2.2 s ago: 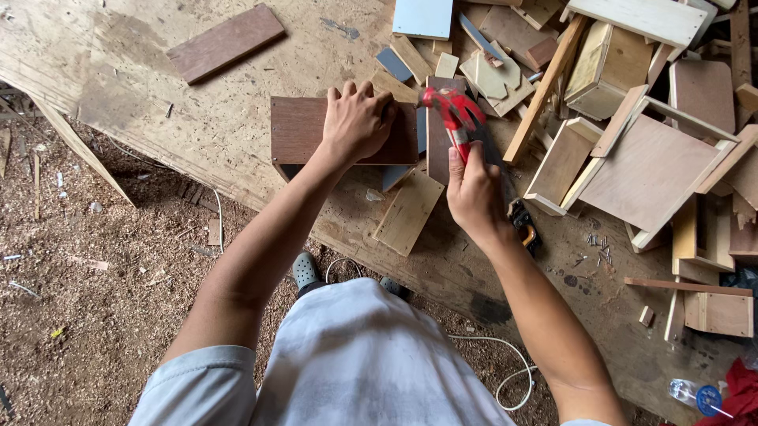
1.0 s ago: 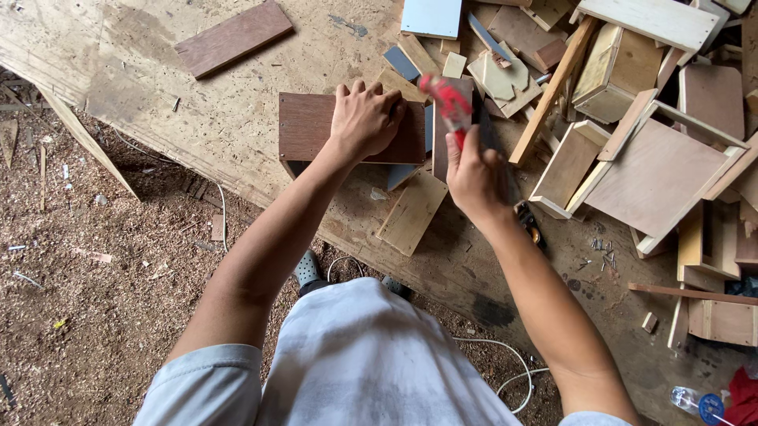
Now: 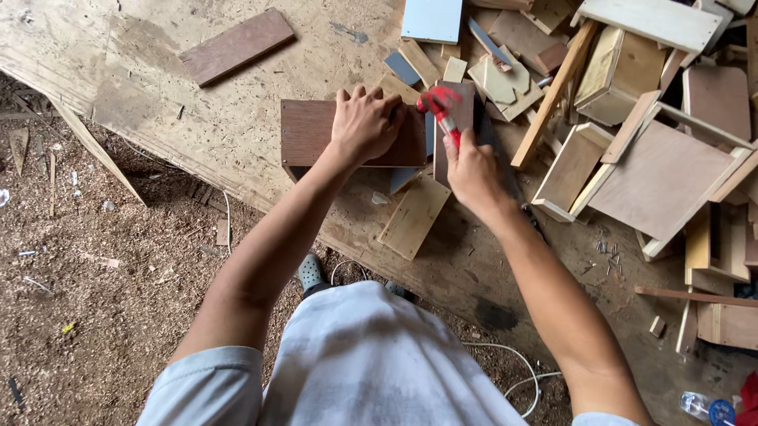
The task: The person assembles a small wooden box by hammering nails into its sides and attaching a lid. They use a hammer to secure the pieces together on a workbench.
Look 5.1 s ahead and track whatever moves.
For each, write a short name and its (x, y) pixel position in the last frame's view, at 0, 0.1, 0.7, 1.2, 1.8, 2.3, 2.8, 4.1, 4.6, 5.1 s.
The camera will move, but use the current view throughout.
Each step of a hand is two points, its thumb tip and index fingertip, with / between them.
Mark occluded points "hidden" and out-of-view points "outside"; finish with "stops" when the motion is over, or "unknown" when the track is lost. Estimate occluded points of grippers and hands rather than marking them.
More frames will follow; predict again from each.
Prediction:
red claw hammer: (454, 137) (459, 132) (468, 130) (457, 139) (469, 152) (466, 194) (456, 222) (460, 254) (460, 234) (461, 247)
wooden box with dark gray interior: (353, 135) (352, 134) (353, 136) (352, 136) (350, 129) (355, 128) (331, 135) (316, 164) (323, 156) (318, 121)
left hand: (401, 107)/(394, 103) (400, 108)/(393, 104) (399, 108)/(393, 107) (401, 111)/(393, 109) (385, 75)/(385, 70) (341, 179)/(345, 88) (319, 146)/(330, 67) (278, 146)/(251, 131) (370, 200)/(364, 196) (359, 168)/(367, 147)
right hand: (449, 134)/(457, 149) (452, 136)/(459, 150) (458, 133)/(463, 151) (450, 138)/(458, 150) (459, 141)/(462, 161) (457, 181)/(458, 193) (445, 209)/(449, 215) (452, 235)/(456, 245) (436, 201)/(441, 201) (404, 134)/(392, 135)

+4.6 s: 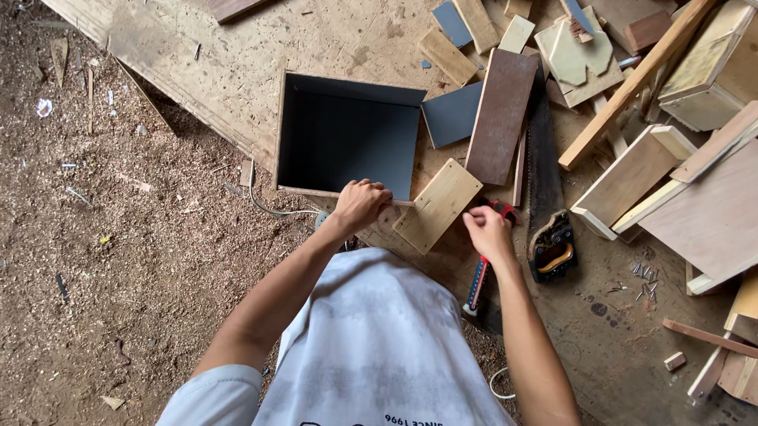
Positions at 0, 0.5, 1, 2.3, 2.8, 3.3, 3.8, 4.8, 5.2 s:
red claw hammer: (487, 251) (489, 267) stops
wooden box with dark gray interior: (349, 137) (343, 108) (330, 123) (344, 126) (340, 133) (340, 133) (340, 133) (330, 148) (345, 144)
reddish-brown plank: (501, 116) (501, 116) (501, 116) (501, 116) (501, 116) (501, 116) (519, 152) (544, 152) (544, 152)
light wooden board with corner nails: (438, 206) (438, 206) (438, 206) (438, 206) (438, 206) (437, 220) (437, 232) (414, 242) (414, 242)
left hand: (390, 206)/(385, 200) (377, 188)/(390, 166) (367, 204)/(369, 183) (251, 96)/(265, 100) (354, 122)/(346, 95) (450, 238)/(445, 201) (440, 227)/(432, 195) (378, 197)/(372, 177) (381, 180)/(380, 161)
right hand: (466, 215)/(473, 214) (440, 149)/(427, 140) (404, 141)/(403, 123) (398, 107)/(405, 61) (493, 184)/(485, 180) (482, 199)/(475, 198) (479, 175)/(511, 167) (460, 175)/(470, 166) (461, 173)/(462, 178)

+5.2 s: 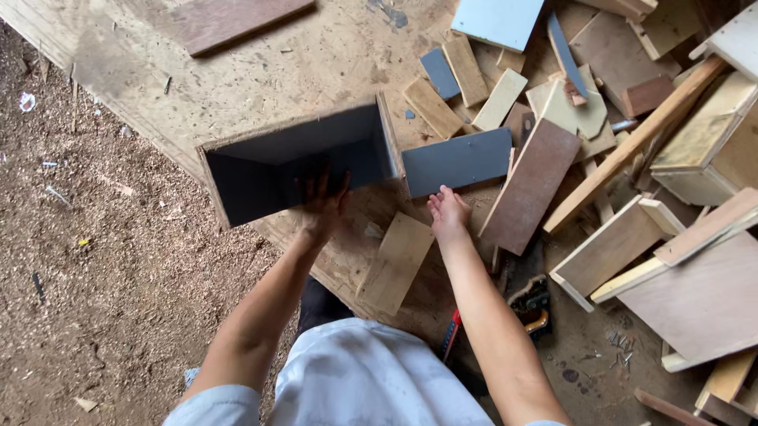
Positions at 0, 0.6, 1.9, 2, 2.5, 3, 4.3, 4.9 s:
red claw hammer: (456, 319) (456, 319) (456, 319) (456, 319) (454, 308) (461, 320) (454, 365) (459, 339)
wooden box with dark gray interior: (300, 161) (263, 72) (256, 90) stops
dark gray rectangular panel: (457, 163) (449, 154) (402, 210) (399, 213) (409, 222) (401, 226) (395, 225) (393, 223)
left hand: (348, 192)/(347, 173) (333, 133)/(319, 108) (371, 208)/(380, 189) (369, 206)/(375, 187) (381, 245)/(378, 234) (408, 260)/(400, 230) (419, 224)/(399, 235) (411, 245)/(411, 234)
right hand: (441, 185)/(443, 189) (418, 130)/(439, 160) (409, 229)/(414, 223) (408, 230)/(410, 225) (443, 275)/(470, 264) (447, 290)/(451, 288) (441, 333)/(441, 334) (443, 313)/(437, 313)

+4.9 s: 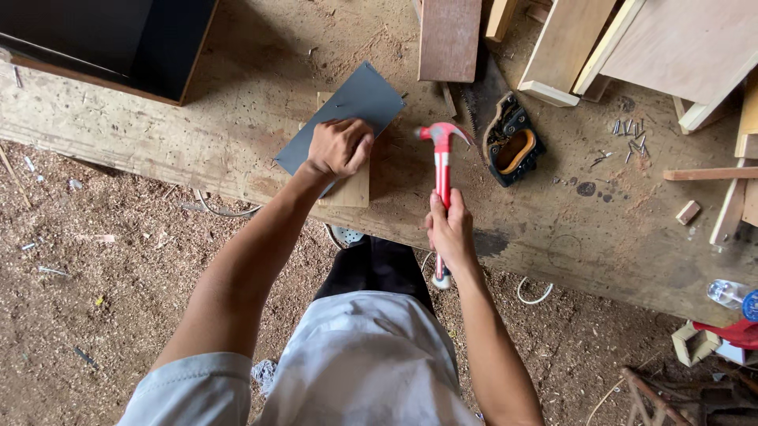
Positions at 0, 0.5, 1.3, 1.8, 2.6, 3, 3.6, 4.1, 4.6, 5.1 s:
red claw hammer: (443, 196) (437, 171) (429, 179) (434, 170) (404, 109) (402, 108) (405, 105) (396, 107) (402, 107) (394, 101)
left hand: (368, 138)/(366, 130) (378, 149)/(373, 101) (379, 139)/(375, 103) (376, 137)/(372, 98) (376, 140)/(371, 106) stops
right hand: (436, 195)/(432, 200) (431, 173)/(431, 183) (427, 175)/(414, 185) (428, 166)/(418, 177) (393, 111)/(402, 124) (394, 109)/(405, 121) (391, 109)/(400, 114) (391, 118)/(400, 127) (388, 112)/(400, 118) (388, 106)/(401, 117)

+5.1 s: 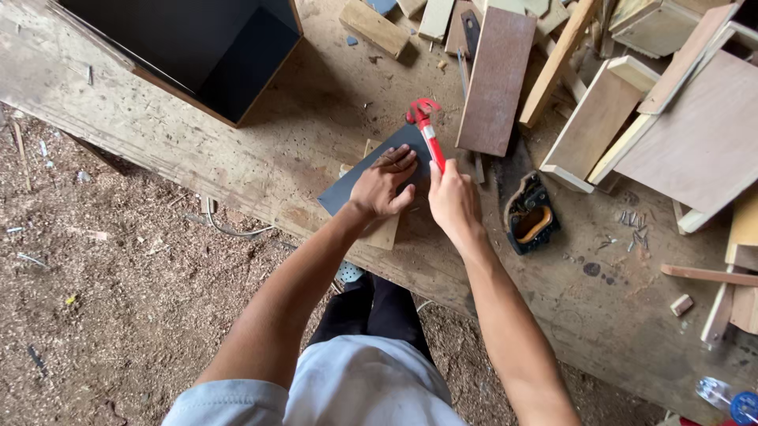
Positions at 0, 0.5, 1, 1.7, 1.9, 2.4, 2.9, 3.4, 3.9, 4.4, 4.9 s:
red claw hammer: (438, 161) (468, 191) (459, 222) (445, 217) (439, 223) (447, 217) (492, 240) (481, 220) (480, 230) (492, 211) (471, 222)
right hand: (435, 165)/(442, 176) (465, 189)/(455, 200) (461, 220)/(444, 230) (445, 214)/(429, 222) (436, 218)/(421, 223) (442, 214)/(430, 221) (478, 243)/(490, 240) (469, 229)/(486, 225) (463, 240)/(474, 230) (484, 216)/(486, 221) (467, 219)/(461, 225)

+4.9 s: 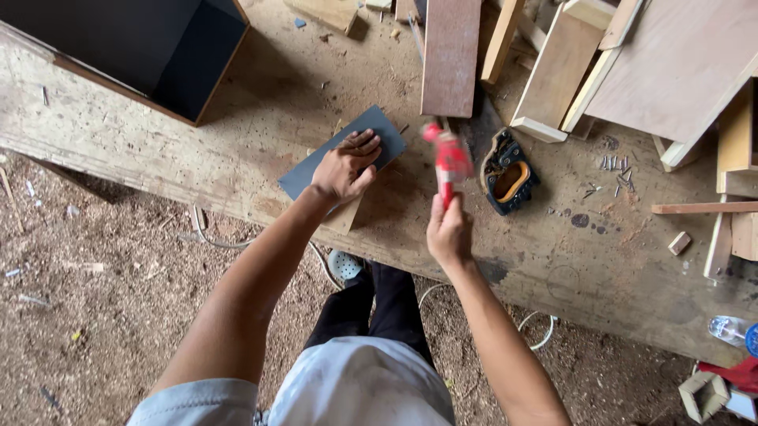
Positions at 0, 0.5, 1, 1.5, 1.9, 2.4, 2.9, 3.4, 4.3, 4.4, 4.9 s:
red claw hammer: (447, 195) (435, 189) (451, 203) (435, 209) (436, 215) (418, 195) (414, 192) (407, 188) (419, 187) (424, 178) (426, 174)
dark gray rectangular panel: (342, 160) (343, 156) (343, 163) (343, 164) (347, 172) (356, 169) (356, 174) (355, 171) (355, 174) (354, 170) (356, 167)
left hand: (371, 167)/(378, 149) (371, 166)/(379, 147) (372, 167)/(379, 149) (374, 167)/(379, 147) (376, 156)/(374, 140) (383, 163)/(383, 134) stops
right hand: (441, 193)/(438, 200) (429, 192)/(428, 203) (441, 200)/(439, 204) (432, 206)/(423, 212) (435, 206)/(425, 217) (426, 187)/(410, 195) (414, 184)/(400, 193) (406, 181)/(396, 192) (416, 177)/(407, 192) (417, 174)/(414, 190) (417, 171)/(420, 182)

